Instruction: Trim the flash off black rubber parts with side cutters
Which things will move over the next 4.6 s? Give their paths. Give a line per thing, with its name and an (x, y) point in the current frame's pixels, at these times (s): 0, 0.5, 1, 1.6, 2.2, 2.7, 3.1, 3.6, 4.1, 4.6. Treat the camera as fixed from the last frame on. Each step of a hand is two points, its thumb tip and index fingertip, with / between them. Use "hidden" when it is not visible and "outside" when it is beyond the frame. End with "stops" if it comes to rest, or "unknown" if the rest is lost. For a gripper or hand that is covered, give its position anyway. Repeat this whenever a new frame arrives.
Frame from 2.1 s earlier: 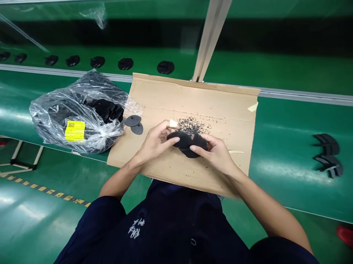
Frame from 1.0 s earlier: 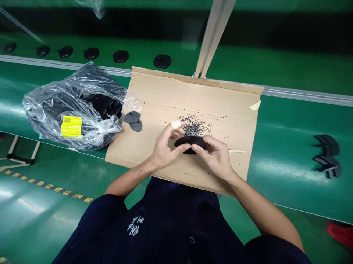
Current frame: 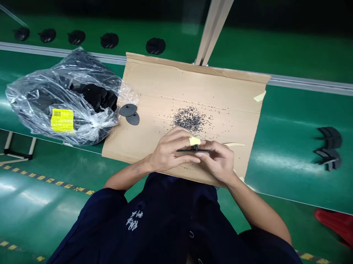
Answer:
side cutters with cream handles: (231, 146) (225, 153) (218, 160) (216, 157) (215, 145) (207, 150) (216, 151) (216, 151) (215, 147) (238, 148)
black rubber oval assembly: (195, 150) (187, 144) (195, 153) (192, 152) (190, 142) (192, 141) (193, 148) (195, 151) (193, 151) (179, 53)
left hand: (201, 158)/(205, 145) (189, 148)/(191, 141) (195, 157)/(200, 148) (194, 158)/(198, 149) (192, 144)/(195, 137) (192, 143)/(194, 138) (188, 147)/(197, 140) (188, 149)/(197, 143) (188, 150)/(197, 144) (174, 43)/(172, 60)
right hand: (195, 151)/(192, 148) (221, 157)/(219, 142) (212, 163)/(206, 147) (212, 161)/(206, 146) (212, 147)/(209, 135) (198, 146)/(193, 139) (214, 147)/(209, 138) (211, 149)/(206, 141) (214, 142)/(207, 138) (222, 148)/(224, 137)

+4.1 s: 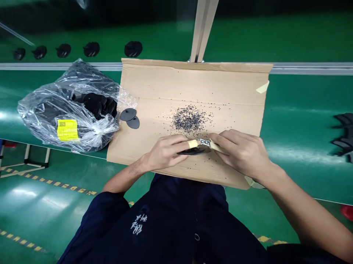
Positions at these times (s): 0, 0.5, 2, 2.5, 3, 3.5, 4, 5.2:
side cutters with cream handles: (214, 146) (238, 144) stops
black rubber oval assembly: (191, 151) (175, 38) (154, 40) stops
black rubber oval disc: (128, 114) (128, 114) (128, 112) (174, 129) (194, 146) (201, 151) (197, 146) (195, 153)
black rubber crescent cluster: hidden hidden hidden (201, 143) (208, 152) (206, 157) (206, 148) (199, 154)
left hand: (189, 150)/(197, 144) (165, 44)/(166, 61) (127, 112)/(128, 109) (166, 130)/(175, 131) (185, 146)/(192, 148) (187, 150)/(193, 153) (197, 153)/(199, 133) (198, 156)/(206, 145)
right hand: (215, 140)/(208, 136) (226, 145)/(227, 134) unknown

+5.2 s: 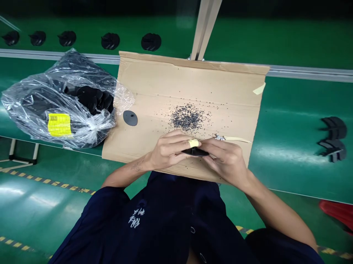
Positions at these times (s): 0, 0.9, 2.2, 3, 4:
side cutters with cream handles: (231, 142) (231, 147) (224, 144) (217, 150) (215, 142)
black rubber oval disc: (194, 152) (186, 142) (183, 133) (192, 147) (197, 140)
black rubber crescent cluster: (197, 153) (188, 143) (185, 133) (195, 149) (199, 141)
left hand: (197, 154)/(205, 143) (194, 148)/(195, 139) (191, 138)/(191, 130) (186, 145)/(198, 139) (185, 143)/(193, 139)
right hand: (201, 149)/(191, 147) (226, 151)/(224, 134) (208, 146)/(212, 134) (213, 147)/(208, 137) (213, 142)/(209, 136)

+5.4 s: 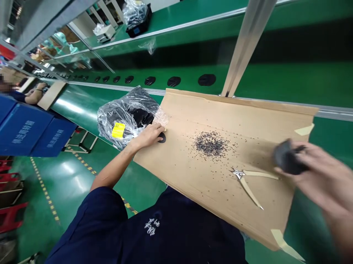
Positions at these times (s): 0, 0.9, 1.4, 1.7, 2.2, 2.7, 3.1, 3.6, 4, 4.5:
side cutters with cream handles: (249, 182) (249, 182) (249, 182) (249, 182) (249, 182) (249, 182) (249, 182) (241, 180) (249, 185) (228, 186)
black rubber oval disc: (161, 137) (214, 187) (210, 174) (210, 175) (209, 173) (208, 178) (210, 180) (199, 168) (200, 173) (202, 174)
black rubber crescent cluster: (289, 158) (217, 201) (215, 177) (215, 178) (215, 176) (211, 179) (213, 181) (200, 168) (202, 173) (204, 175)
left hand: (159, 137)/(163, 133) (203, 182)/(212, 195) (210, 178)/(217, 168) (212, 179)/(218, 171) (212, 179)/(221, 170) (213, 185)/(224, 172) (214, 187)/(225, 177) (208, 176)/(211, 168) (211, 181)/(211, 171) (209, 184)/(212, 174)
right hand: (273, 152)/(268, 153) (209, 197)/(209, 193) (216, 178)/(218, 176) (214, 180)/(210, 177) (213, 179)/(207, 176) (215, 183)/(208, 175) (213, 185)/(210, 179) (238, 185)/(244, 167) (247, 187)/(244, 171) (222, 191)/(224, 173)

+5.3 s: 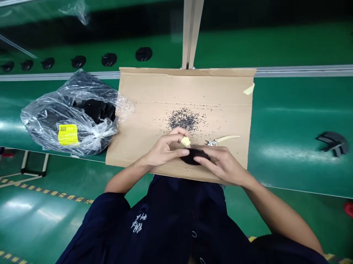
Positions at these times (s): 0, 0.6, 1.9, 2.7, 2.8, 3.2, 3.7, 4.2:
black rubber oval disc: (191, 156) (177, 171) (173, 133) (170, 147) (169, 151) (163, 133) (147, 130) (137, 128)
black rubber crescent cluster: (197, 157) (196, 168) (185, 146) (187, 153) (186, 157) (189, 157) (188, 153) (191, 153)
left hand: (191, 153)/(188, 150) (177, 156)/(178, 159) (175, 124)/(183, 124) (174, 154)/(182, 135) (174, 156)/(182, 140) (159, 129)/(170, 127) (152, 124)/(153, 121) (187, 155)/(188, 148)
right hand: (194, 158)/(188, 154) (194, 165)/(208, 172) (182, 141)/(181, 146) (181, 152)/(175, 147) (180, 154)/(175, 152) (180, 151)/(176, 150) (181, 151)/(181, 147) (221, 154)/(225, 136)

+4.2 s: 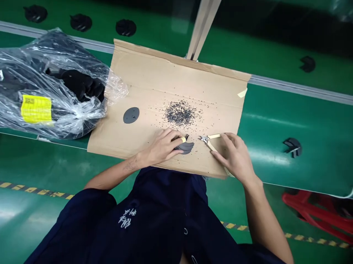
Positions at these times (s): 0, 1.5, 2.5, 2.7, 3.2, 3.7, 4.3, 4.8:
side cutters with cream handles: (213, 144) (200, 140) (189, 134) (193, 137) (214, 145) (211, 147) (190, 142) (185, 138)
left hand: (181, 148)/(184, 140) (187, 150)/(188, 143) (185, 147)/(183, 147) (187, 148)/(184, 148) (179, 150)/(185, 151) (166, 147)/(175, 142) (180, 153)/(182, 149) (180, 151)/(182, 148)
right hand: (213, 149)/(218, 132) (221, 122)/(213, 136) (206, 128)/(201, 141) (209, 130)/(202, 143) (222, 133)/(208, 144) (213, 137)/(203, 147) (205, 136)/(198, 149) (197, 136)/(193, 148)

